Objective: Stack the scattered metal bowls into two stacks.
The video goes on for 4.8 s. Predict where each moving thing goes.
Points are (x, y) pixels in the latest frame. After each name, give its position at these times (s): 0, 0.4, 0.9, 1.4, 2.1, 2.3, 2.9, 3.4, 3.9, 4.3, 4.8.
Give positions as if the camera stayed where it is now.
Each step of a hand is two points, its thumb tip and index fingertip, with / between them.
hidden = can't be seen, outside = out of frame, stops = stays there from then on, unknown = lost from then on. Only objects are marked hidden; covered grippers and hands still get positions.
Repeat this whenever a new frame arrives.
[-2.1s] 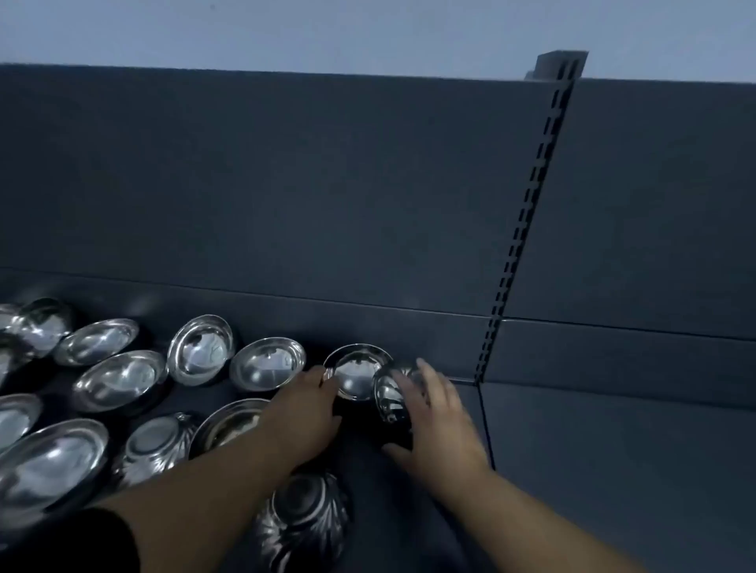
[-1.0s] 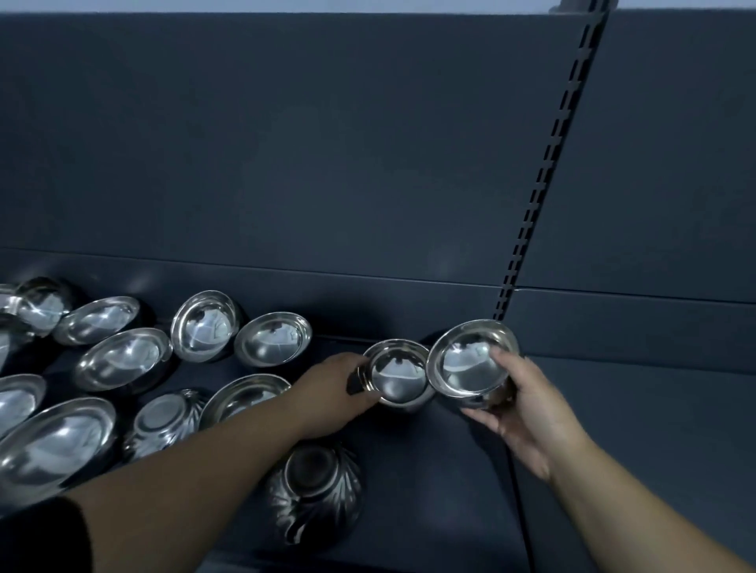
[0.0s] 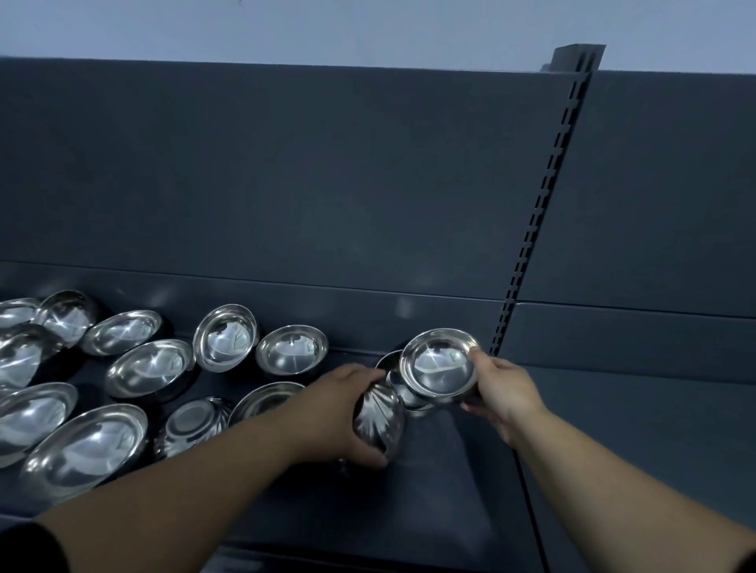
steel bowl: (399, 380) (399, 380) (399, 380) (399, 380) (399, 380) (399, 380) (399, 380) (427, 406) (460, 396) stops
steel bowl: (439, 365) (416, 371) (401, 388) (401, 388) (401, 388) (401, 388) (401, 388) (430, 393) (462, 386) (456, 384) (456, 384)
steel bowl: (378, 422) (356, 374) (354, 366) (327, 373) (407, 355) (419, 358) (418, 384) (425, 385) (457, 375) stops
steel bowl: (266, 403) (266, 403) (266, 403) (266, 403) (290, 434) (299, 402) (400, 348) (420, 349) (453, 339) stops
left hand: (385, 463)/(389, 364) (386, 391)/(345, 324) (367, 348)/(345, 334) (322, 377)/(322, 357) (266, 409)/(278, 395) (279, 378)/(283, 376) (362, 348)/(364, 344) (382, 352)/(394, 347) (430, 361)/(416, 347) (343, 415)/(328, 370) (90, 446)/(83, 393)
right hand: (467, 349)/(462, 363) (440, 354)/(442, 360) (442, 349)/(444, 361) (360, 400)/(355, 397) (436, 359)/(437, 350) (451, 358)/(454, 352) (464, 360)/(457, 365) (441, 412)/(456, 352) (482, 418)/(494, 364) (412, 457)/(422, 420) (165, 469)/(197, 405)

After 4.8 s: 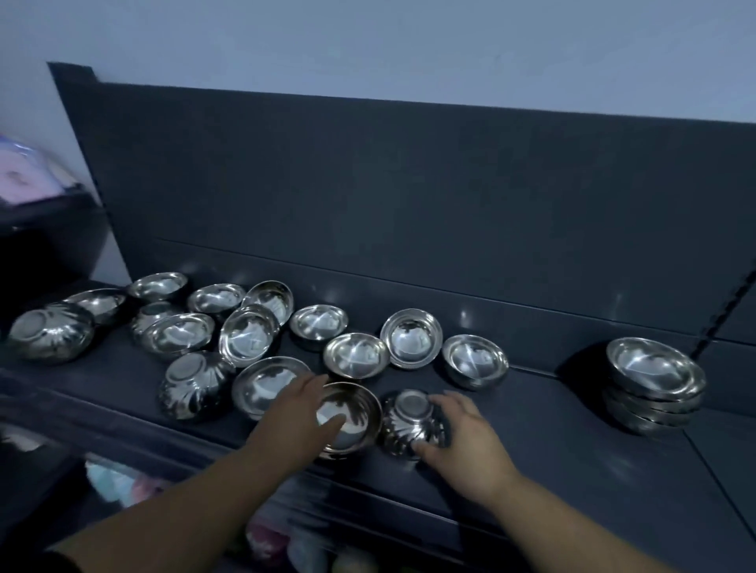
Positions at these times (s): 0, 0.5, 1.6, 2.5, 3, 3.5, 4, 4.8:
steel bowl: (412, 423) (400, 423) (473, 373) (426, 399) (433, 420) stops
steel bowl: (346, 418) (338, 417) (436, 423) stops
steel bowl: (475, 360) (475, 360) (475, 360) (489, 368) (436, 375) (431, 389) stops
steel bowl: (411, 338) (411, 338) (411, 338) (411, 338) (411, 338) (411, 338) (420, 336) (435, 371)
left hand: (345, 413)/(327, 368) (344, 446)/(338, 386) (443, 348)/(460, 334) (399, 388)/(390, 386) (392, 358)/(395, 375) (395, 382)/(393, 383) (393, 388)/(393, 384) (405, 363)/(407, 352)
right hand: (412, 444)/(424, 393) (392, 464)/(407, 382) (480, 347)/(466, 362) (509, 382)/(504, 390) (466, 373)/(466, 382) (443, 345)/(451, 362) (444, 361)/(444, 365) (481, 368)/(483, 374)

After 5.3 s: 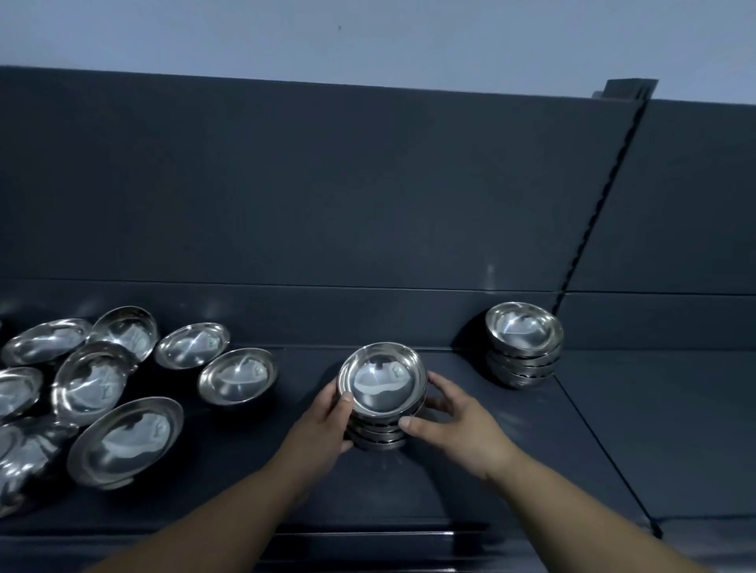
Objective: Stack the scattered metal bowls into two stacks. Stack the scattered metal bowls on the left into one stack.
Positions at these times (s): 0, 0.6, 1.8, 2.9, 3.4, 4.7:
steel bowl: (379, 434) (479, 400) hidden hidden hidden hidden
steel bowl: (379, 444) (495, 409) hidden hidden hidden hidden
steel bowl: (380, 422) (483, 390) hidden hidden hidden hidden
steel bowl: (382, 380) (464, 355) stops
steel bowl: (237, 377) (237, 377) (237, 377) (237, 377) (237, 377) (184, 369)
steel bowl: (125, 441) (125, 441) (125, 441) (122, 453) (95, 459) (95, 459)
steel bowl: (26, 461) hidden outside (1, 459) (23, 406) (80, 432)
left hand: (353, 388)/(354, 371) (461, 366)/(448, 355) (46, 449)/(18, 408) (65, 482)/(14, 424) (65, 412)/(72, 377) (98, 411)/(108, 438)
right hand: (398, 429)/(419, 375) (498, 420)/(503, 360) (162, 439)/(199, 403) (170, 433)/(185, 400) (133, 394)/(114, 358) (220, 360)/(217, 356)

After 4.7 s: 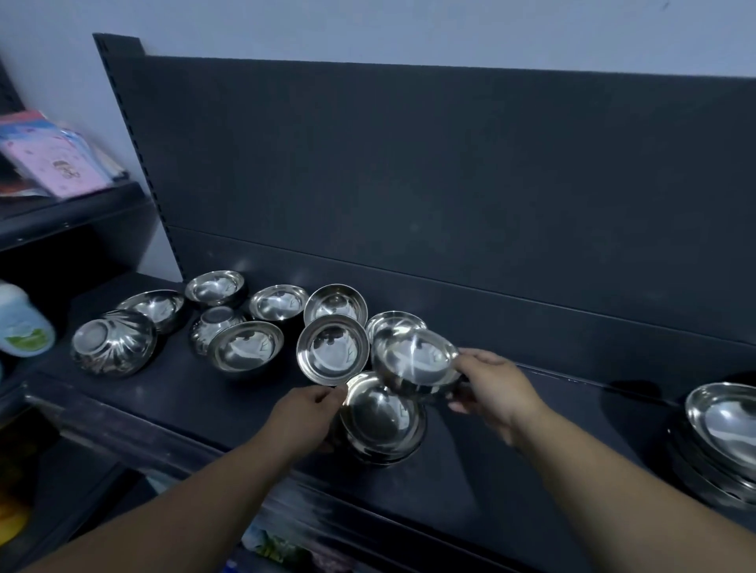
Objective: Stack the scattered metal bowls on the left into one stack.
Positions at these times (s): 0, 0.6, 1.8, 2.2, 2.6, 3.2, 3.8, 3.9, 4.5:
steel bowl: (416, 362) (388, 400) (393, 389) (388, 411) (433, 432) (622, 446) hidden hidden hidden
steel bowl: (393, 325) (393, 325) (403, 337) (402, 371) (449, 390) (604, 400) (611, 386) stops
steel bowl: (385, 454) (385, 454) (385, 454) (367, 427) (418, 453) (655, 478) hidden hidden hidden
steel bowl: (382, 415) (386, 421) (386, 421) (361, 416) (416, 443) (688, 473) hidden hidden hidden
left hand: (346, 383)/(349, 410) (350, 384)/(359, 379) (345, 343)/(365, 361) (354, 354)/(361, 349) (414, 381)/(411, 367) (631, 456)/(587, 397) (505, 463)/(467, 405) (461, 451)/(432, 393) (232, 366)/(223, 328)
right hand: (448, 361)/(443, 356) (421, 350)/(427, 370) (436, 326)/(433, 343) (428, 360)/(442, 363) (480, 393)/(479, 390) (642, 475)/(651, 427) (543, 478)/(547, 447) (497, 473)/(506, 435) (324, 379)/(357, 344)

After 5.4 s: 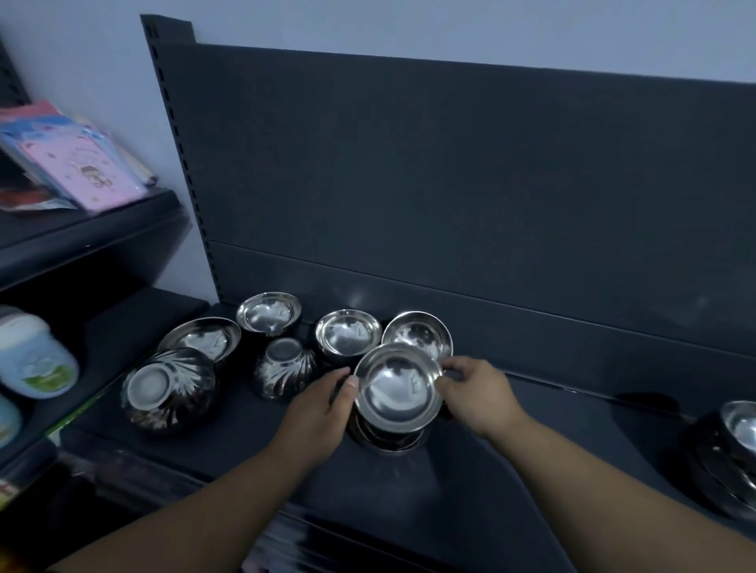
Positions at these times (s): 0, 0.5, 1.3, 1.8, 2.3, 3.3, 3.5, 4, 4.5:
steel bowl: (398, 386) (388, 414) (388, 414) (388, 414) (388, 414) (388, 414) (380, 441) (451, 476) (737, 553)
steel bowl: (418, 334) (415, 340) (433, 332) (410, 344) (387, 393) (385, 427) (383, 427) (446, 452) (655, 507)
steel bowl: (387, 435) (388, 448) (388, 448) (388, 448) (388, 448) (388, 448) (384, 448) (441, 474) (648, 531)
steel bowl: (286, 367) (286, 367) (292, 361) (297, 372) (322, 333) (383, 386) (383, 386) (455, 410) (676, 463)
left hand: (354, 378)/(352, 364) (353, 399)/(352, 384) (316, 380)/(268, 337) (321, 398)/(272, 345) (343, 355)/(293, 305) (349, 381)/(354, 387) (353, 372)/(360, 373) (437, 403)/(439, 398) (700, 520)/(626, 431)
right hand: (436, 378)/(429, 371) (429, 350)/(435, 363) (459, 338)/(455, 344) (448, 341)/(441, 348) (419, 373)/(426, 368) (424, 352)/(434, 367) (430, 367)/(428, 374) (473, 450)/(486, 402) (684, 552)/(687, 457)

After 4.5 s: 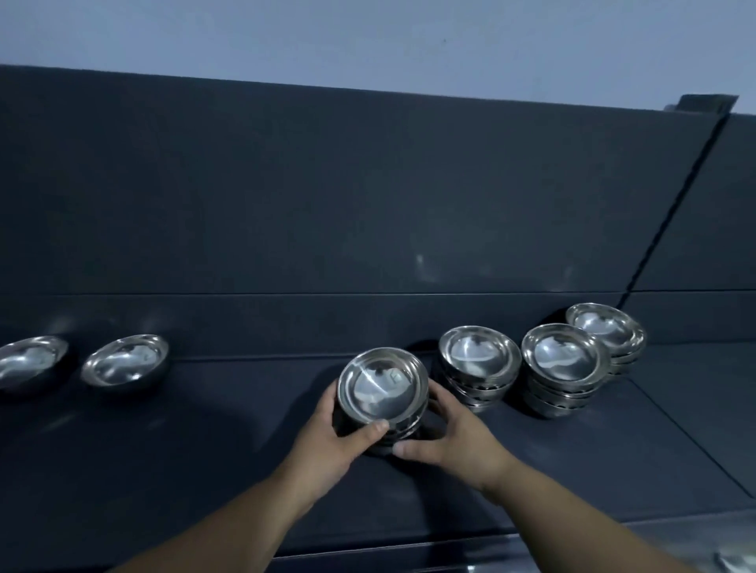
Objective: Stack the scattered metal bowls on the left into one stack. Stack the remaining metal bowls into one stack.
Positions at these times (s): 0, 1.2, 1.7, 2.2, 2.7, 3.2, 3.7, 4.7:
steel bowl: (125, 363) (125, 363) (125, 363) (125, 363) (125, 363) (123, 361) (138, 341) (6, 430)
steel bowl: (383, 389) (360, 360) hidden hidden hidden hidden hidden hidden
steel bowl: outside outside outside outside outside (24, 422) (26, 432) (2, 460)
left hand: (391, 427)/(361, 376) (61, 437)/(25, 391) outside outside outside outside/(14, 422) outside/(7, 437) outside
right hand: (394, 456)/(412, 382) (132, 443)/(161, 387) (4, 444)/(37, 403) outside (12, 380)/(3, 378) (135, 361)/(143, 389) (152, 359)/(151, 365) (39, 385)/(50, 404)

